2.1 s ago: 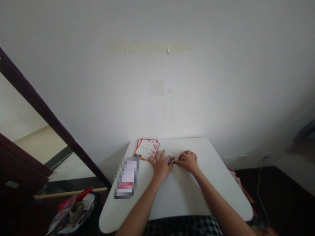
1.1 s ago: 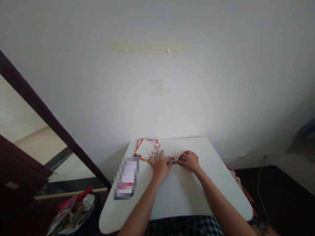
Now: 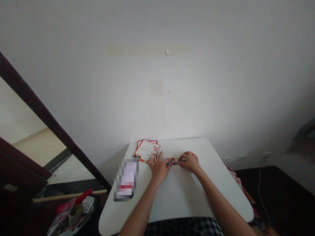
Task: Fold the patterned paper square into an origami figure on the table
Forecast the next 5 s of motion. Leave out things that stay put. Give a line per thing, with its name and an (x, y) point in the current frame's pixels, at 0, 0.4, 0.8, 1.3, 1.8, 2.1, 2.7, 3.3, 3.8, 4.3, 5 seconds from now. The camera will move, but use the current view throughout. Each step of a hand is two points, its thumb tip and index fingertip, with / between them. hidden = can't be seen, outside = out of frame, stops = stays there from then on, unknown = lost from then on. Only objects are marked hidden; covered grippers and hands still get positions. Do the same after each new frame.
right hand: (180, 163)/(179, 160) (181, 163)/(180, 160) (182, 164)/(179, 157) (180, 163)/(179, 159) (179, 163)/(180, 164) (179, 165)/(177, 158) (179, 165)/(178, 164) (179, 165)/(174, 160) (179, 165)/(173, 161) (179, 165)/(174, 160) (179, 166)/(177, 160)

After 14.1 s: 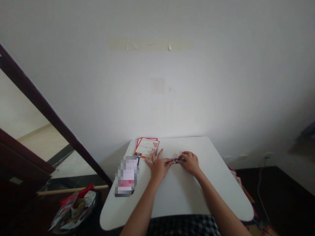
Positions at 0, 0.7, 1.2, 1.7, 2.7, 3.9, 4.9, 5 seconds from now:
left hand: (172, 163)/(172, 160) (171, 164)/(171, 160) (171, 163)/(171, 160) (173, 163)/(172, 162) (174, 163)/(172, 161) (172, 163)/(172, 161) (171, 159)/(172, 157) (170, 158)/(169, 153)

